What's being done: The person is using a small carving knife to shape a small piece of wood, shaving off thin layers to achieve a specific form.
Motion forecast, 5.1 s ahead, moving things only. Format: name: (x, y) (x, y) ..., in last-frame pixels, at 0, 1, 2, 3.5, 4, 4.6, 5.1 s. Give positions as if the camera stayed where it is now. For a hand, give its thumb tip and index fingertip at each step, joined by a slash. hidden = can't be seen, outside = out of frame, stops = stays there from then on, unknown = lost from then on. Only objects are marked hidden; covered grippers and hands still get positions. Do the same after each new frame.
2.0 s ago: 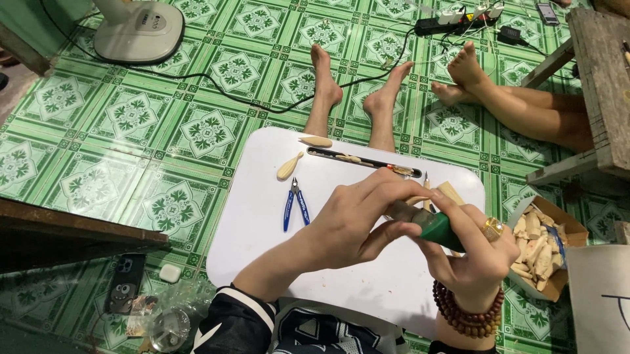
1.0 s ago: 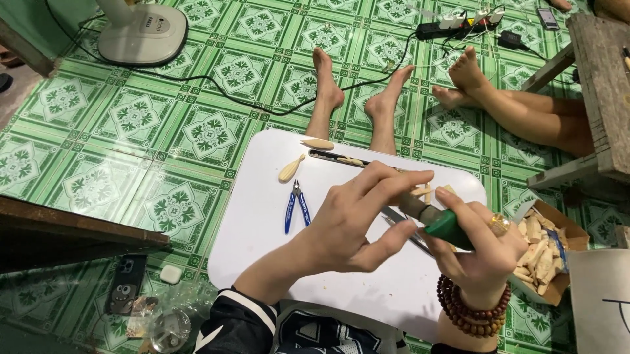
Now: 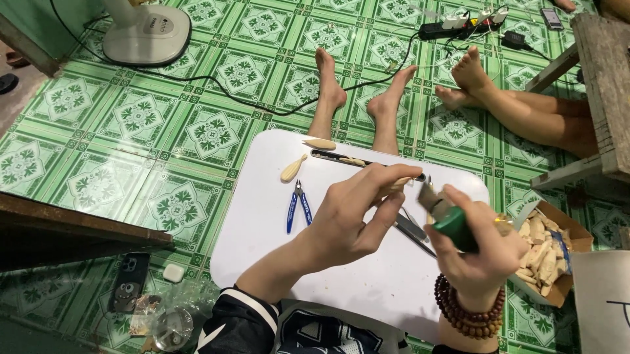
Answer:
green-handled carving knife: (450, 220) (487, 213) (439, 216) (462, 210) (439, 222) (454, 213) (465, 214)
small tapered wood piece: (393, 187) (402, 201) (408, 198) (395, 202) (402, 193) (391, 202) (400, 189)
left hand: (397, 201)/(415, 171) (413, 211)/(417, 189) (419, 208)/(424, 183) (415, 211)/(410, 191) (415, 222)/(421, 166) (418, 212)/(410, 191) (410, 203)/(416, 174)
right hand: (427, 221)/(451, 188) (460, 204)/(491, 176) (420, 216)/(443, 186) (439, 200)/(465, 178) (417, 227)/(435, 190) (436, 207)/(460, 181) (434, 212)/(462, 185)

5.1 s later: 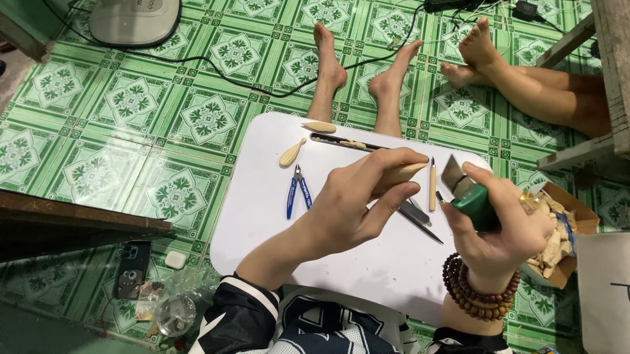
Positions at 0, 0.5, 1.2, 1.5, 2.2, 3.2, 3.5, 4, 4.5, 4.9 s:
green-handled carving knife: (471, 200) (437, 205) (491, 200) (451, 207) (452, 199) (479, 202) (476, 205) (443, 212) (443, 209) (470, 202)
small tapered wood piece: (402, 174) (407, 173) (397, 178) (396, 178) (397, 184) (395, 187) (401, 177) (401, 182) stops
left hand: (412, 189)/(419, 159) (400, 203)/(429, 154) (412, 189)/(413, 171) (398, 183)/(415, 177) (416, 205)/(406, 181) (419, 200)/(405, 188) (406, 182)/(419, 160) (404, 207)/(421, 173) (415, 194)/(424, 159) (413, 188)/(411, 169)
right hand: (438, 198)/(468, 169) (412, 205)/(439, 171) (462, 189)/(502, 166) (429, 201)/(455, 172) (438, 194)/(464, 165) (456, 194)/(491, 166) (447, 201)/(475, 173) (419, 216)/(445, 179) (424, 201)/(456, 175) (448, 190)/(487, 171)

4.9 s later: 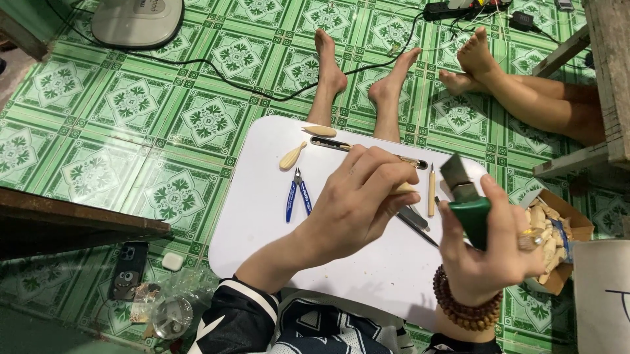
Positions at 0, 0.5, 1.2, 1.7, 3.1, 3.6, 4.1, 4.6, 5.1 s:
green-handled carving knife: (470, 207) (444, 215) (441, 213) (454, 215) (475, 210) (445, 217) (448, 215) (468, 212) (446, 217)
left hand: (415, 193)/(414, 174) (408, 213)/(422, 182) (416, 211)/(414, 187) (424, 225)/(413, 189) (405, 199)/(408, 178) (420, 222)/(421, 178) (419, 212)/(413, 193) (403, 198)/(417, 182) (406, 209)/(425, 179)
right hand: (448, 195)/(486, 177) (417, 217)/(444, 181) (417, 211)/(447, 178) (434, 214)/(460, 179) (442, 207)/(473, 181) (424, 219)/(448, 183) (432, 213)/(459, 179) (440, 206)/(469, 179) (420, 221)/(448, 184)

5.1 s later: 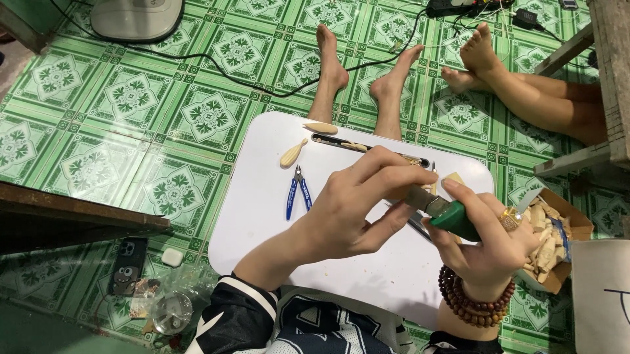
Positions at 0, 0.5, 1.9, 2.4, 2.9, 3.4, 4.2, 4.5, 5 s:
green-handled carving knife: (449, 214) (450, 209) (515, 201) (478, 205) (468, 208) (446, 214) stops
small tapered wood piece: (404, 191) (404, 188) (399, 193) (389, 179) (381, 190) (385, 191) (390, 192) stops
left hand: (409, 206)/(430, 176) (419, 199)/(430, 176) (413, 200)/(409, 189) (395, 181)/(409, 182) (400, 203)/(399, 179) (408, 205)/(429, 175) (408, 207)/(429, 176) (409, 206)/(427, 182) (412, 200)/(413, 180)
right hand: (423, 218)/(452, 181) (430, 200)/(464, 175) (483, 188)/(518, 167) (445, 199)/(478, 175) (435, 204)/(468, 178) (419, 217)/(447, 182) (425, 210)/(453, 178) (422, 207)/(454, 178) (431, 202)/(459, 176)

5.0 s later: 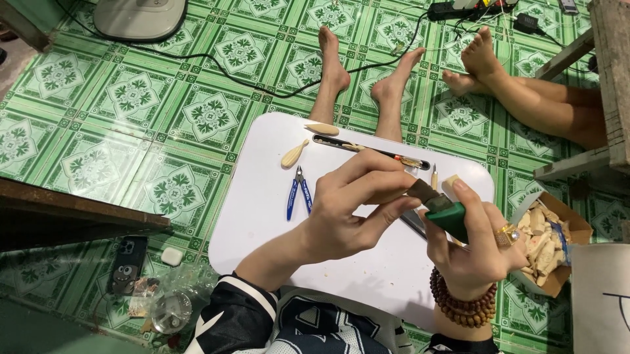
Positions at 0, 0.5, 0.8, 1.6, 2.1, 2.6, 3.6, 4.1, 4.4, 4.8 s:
green-handled carving knife: (446, 213) (476, 213) (470, 210) (453, 214) (442, 215) (443, 215) (449, 220) (469, 212) (497, 214) (478, 208)
small tapered wood piece: (392, 194) (395, 183) (391, 181) (396, 187) (399, 197) (399, 197) (403, 196) (407, 199) (393, 180) (396, 179)
left hand: (413, 202)/(415, 181) (410, 197)/(421, 162) (413, 197)/(418, 157) (409, 195)/(425, 164) (418, 213)/(437, 181) (420, 208)/(434, 187) (415, 210)/(446, 173) (419, 208)/(424, 191) (399, 187)/(408, 169) (398, 190)/(414, 171)
right hand: (432, 204)/(460, 178) (444, 204)/(478, 180) (440, 203)/(473, 179) (422, 215)/(456, 182) (419, 214)/(451, 182) (427, 208)/(458, 180) (426, 221)/(456, 186) (457, 204)/(485, 181) (471, 207)/(502, 181) (445, 202)/(480, 178)

